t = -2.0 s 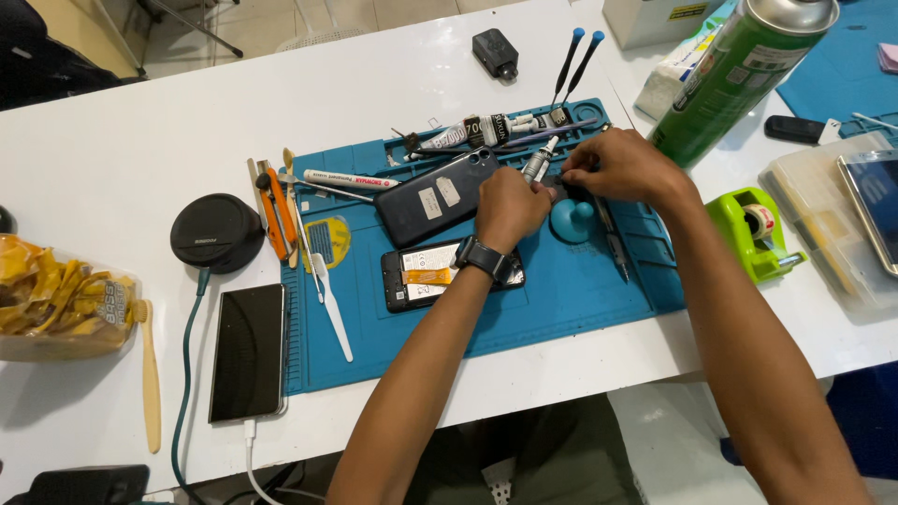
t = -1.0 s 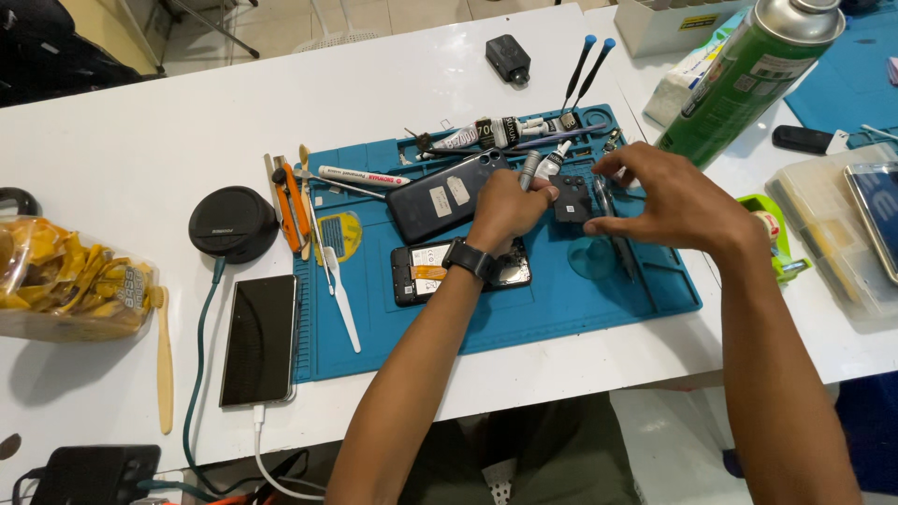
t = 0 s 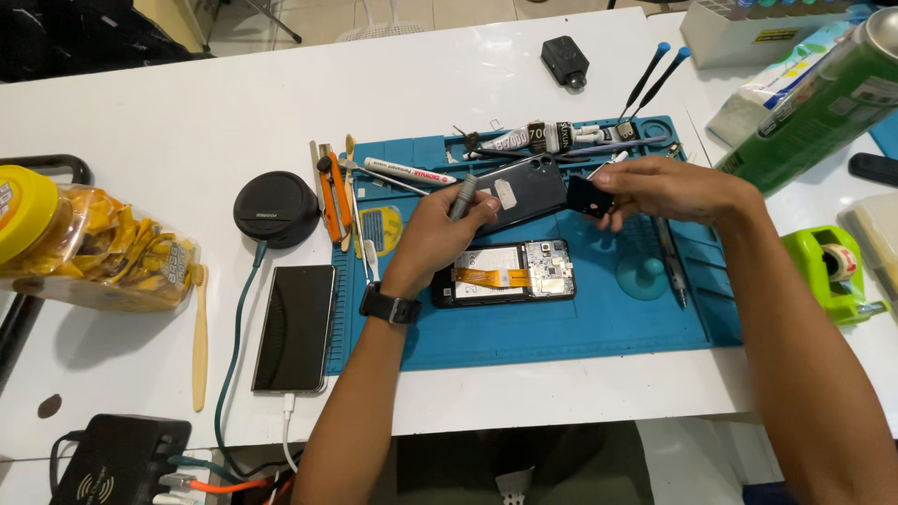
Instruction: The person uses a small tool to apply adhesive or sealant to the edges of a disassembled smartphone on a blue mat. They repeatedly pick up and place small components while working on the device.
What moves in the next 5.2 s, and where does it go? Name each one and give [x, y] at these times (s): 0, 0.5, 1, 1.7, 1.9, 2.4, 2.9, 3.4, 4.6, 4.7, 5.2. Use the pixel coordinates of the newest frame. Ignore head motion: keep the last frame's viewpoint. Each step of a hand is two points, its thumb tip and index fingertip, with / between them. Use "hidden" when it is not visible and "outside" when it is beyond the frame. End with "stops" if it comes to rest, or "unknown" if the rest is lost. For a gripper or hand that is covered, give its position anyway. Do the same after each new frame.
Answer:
grey precision screwdriver: [462, 199] [458, 199] [460, 200] [529, 218] [544, 215] [539, 220] [534, 234] [535, 238] [532, 220] [527, 207] [494, 144]
black plastic motherboard cover: [588, 198] [571, 220] [550, 264] stops
left hand: [496, 203]/[495, 208] [493, 201]/[492, 208] [493, 206]/[488, 199] [531, 236]/[534, 230] [545, 238]/[545, 229] [543, 242]/[543, 230] [544, 295]/[544, 239] [541, 296]/[541, 233] [552, 244]/[550, 199] [552, 229]/[547, 188] [511, 174]/[514, 143]
right hand: [594, 185]/[597, 209] [580, 236]/[559, 217] [554, 299]/[540, 239] [559, 304]/[543, 233] [562, 305]/[553, 236] [555, 300]/[557, 248] [553, 298]/[554, 243] [565, 293]/[552, 237] [632, 234]/[623, 237] [624, 239]/[623, 238] [591, 225]/[595, 231]

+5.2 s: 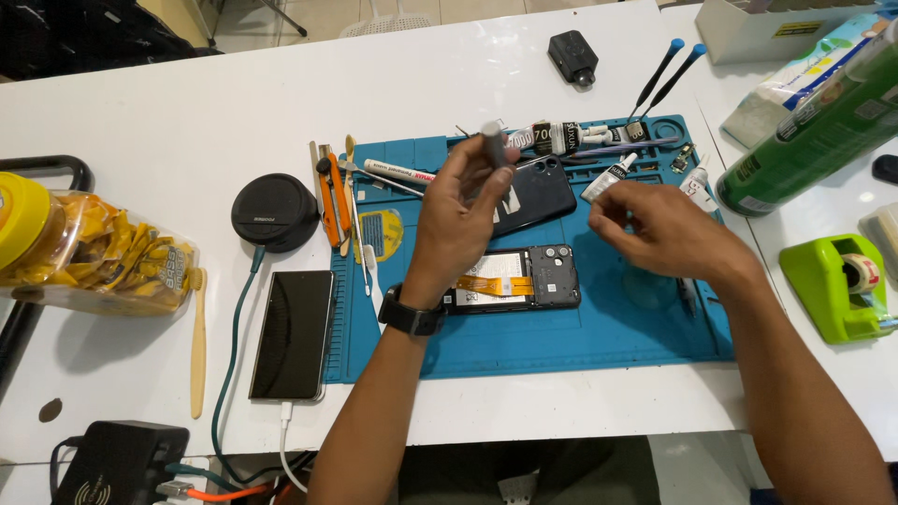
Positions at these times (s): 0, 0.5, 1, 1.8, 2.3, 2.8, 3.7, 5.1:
grey precision screwdriver: [495, 149] [497, 153] [499, 155] [515, 167] [534, 186] [538, 189] [541, 193] [540, 200]
left hand: [512, 180]/[516, 148] [518, 169]/[457, 107] [519, 170]/[459, 109] [533, 182]/[496, 125] [551, 202]/[539, 146] [548, 206]/[543, 153] [553, 207]/[551, 155] [558, 230]/[551, 166]
right hand: [597, 231]/[602, 237] [556, 213]/[537, 211] [555, 210]/[537, 214] [542, 228]/[533, 223] [553, 244]/[533, 245] [548, 252]/[529, 246] [550, 256]/[521, 234] [549, 273]/[540, 259]

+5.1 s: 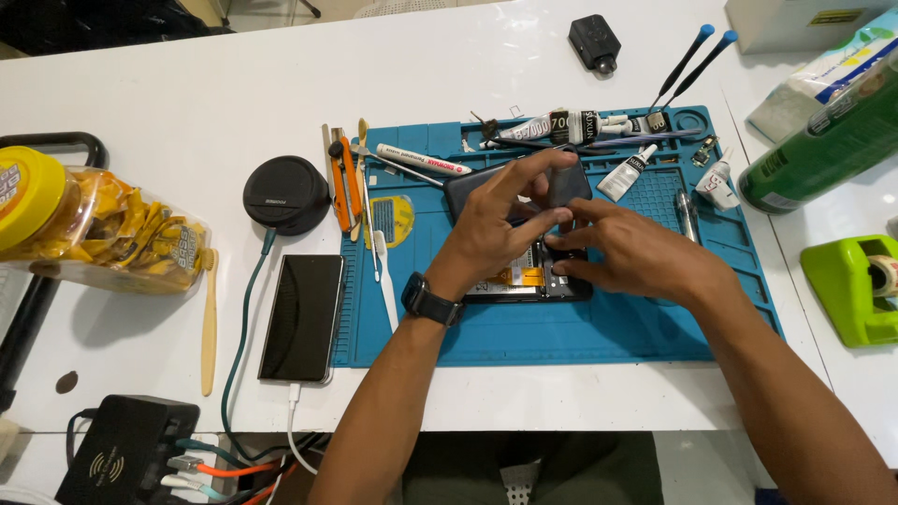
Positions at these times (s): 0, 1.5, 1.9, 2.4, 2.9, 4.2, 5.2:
grey precision screwdriver: [556, 189] [551, 194] [555, 191] [559, 187] [553, 194] [541, 163] [547, 236]
left hand: [572, 220]/[568, 154] [557, 219]/[564, 153] [562, 221]/[565, 153] [561, 216]/[568, 159] [560, 222]/[567, 166] [560, 193]/[521, 115] [561, 257]/[554, 193]
right hand: [560, 264]/[552, 250] [558, 293]/[572, 244] [572, 287]/[587, 234] [643, 226]/[639, 219] [632, 227]/[641, 230] [578, 233]/[581, 190] [568, 287]/[545, 261]

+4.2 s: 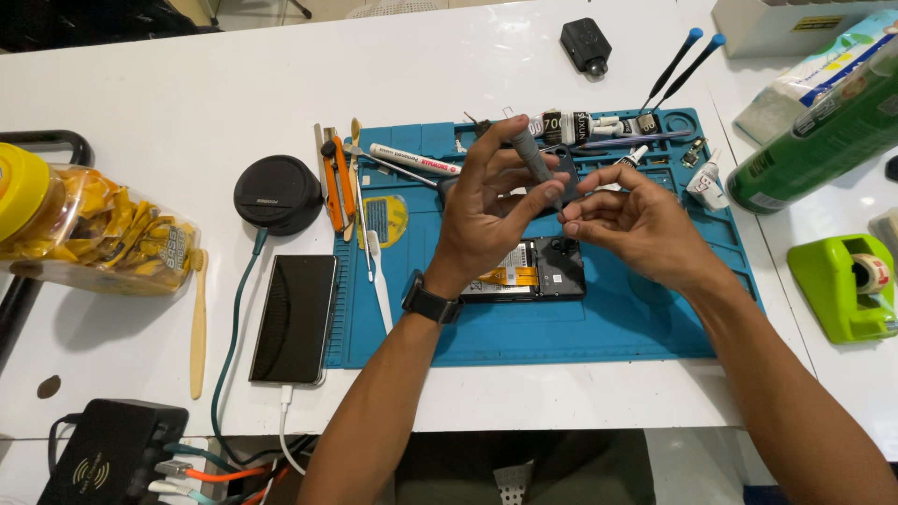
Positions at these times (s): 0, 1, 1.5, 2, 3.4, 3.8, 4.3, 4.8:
grey precision screwdriver: [536, 163] [543, 235] [551, 252] [550, 260] [559, 262] stops
left hand: [556, 193]/[516, 115] [556, 256]/[549, 192] [558, 273]/[557, 216] [555, 281]/[562, 233] [571, 299]/[573, 235] [560, 282]/[562, 224] [567, 295]/[572, 239] [558, 291]/[574, 238]
right hand: [572, 233]/[575, 191] [562, 287]/[540, 261] [575, 293]/[539, 264] [578, 286]/[537, 260] [559, 287]/[556, 288] stops

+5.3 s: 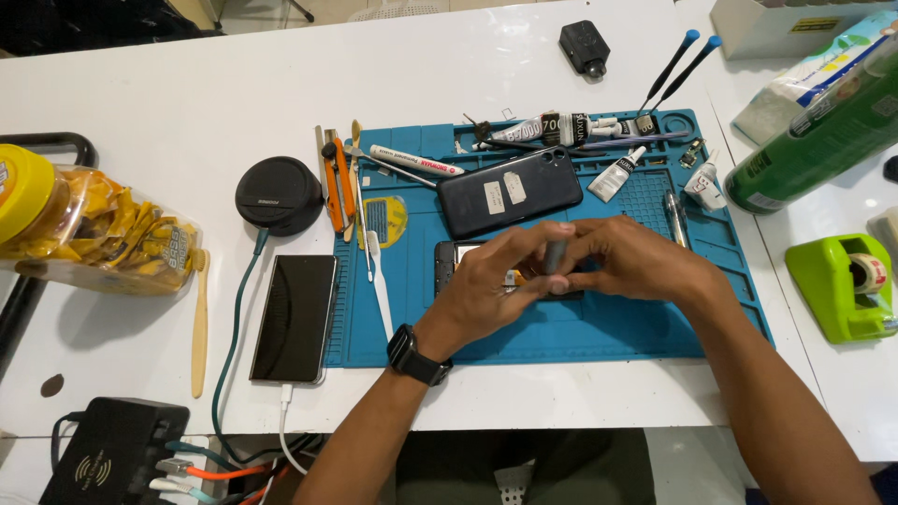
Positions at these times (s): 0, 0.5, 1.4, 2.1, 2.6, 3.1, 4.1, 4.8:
grey precision screwdriver: [554, 255] [554, 259] [548, 260] [537, 245] [539, 171] [535, 181] [574, 204] [582, 216]
left hand: [557, 285]/[564, 228] [556, 285]/[568, 223] [545, 291]/[559, 236] [549, 284]/[548, 220] [563, 203]/[516, 123] [555, 214]/[512, 136] [586, 240]/[573, 173] [588, 246]/[589, 185]
right hand: [556, 288]/[547, 284] [574, 284]/[569, 279] [635, 232]/[634, 231] [603, 232]/[603, 237] [576, 243]/[579, 224] [571, 247]/[562, 222] [596, 258]/[591, 232] [606, 261]/[596, 237]

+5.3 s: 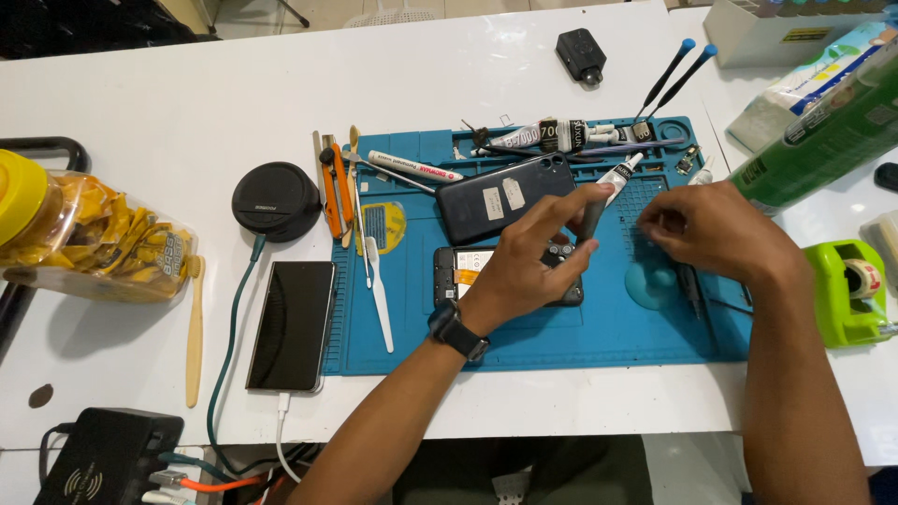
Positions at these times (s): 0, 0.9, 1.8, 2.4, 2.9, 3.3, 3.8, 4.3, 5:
grey precision screwdriver: [589, 220] [600, 217] [593, 225] [595, 224] [583, 211] [550, 183] [560, 189] [561, 190] [546, 178]
left hand: [599, 248]/[605, 197] [599, 243]/[606, 183] [597, 250]/[607, 187] [604, 249]/[609, 183] [592, 238]/[594, 169] [570, 212]/[534, 144] [575, 216]/[552, 151] [576, 217]/[558, 154] [565, 206]/[526, 139]
right hand: [650, 229]/[641, 230] [628, 220]/[632, 227] [623, 212]/[613, 205] [608, 207]/[599, 200] [605, 231]/[602, 209] [581, 241]/[580, 209] [578, 241]/[582, 207] [580, 241]/[583, 206] [587, 234]/[599, 200]

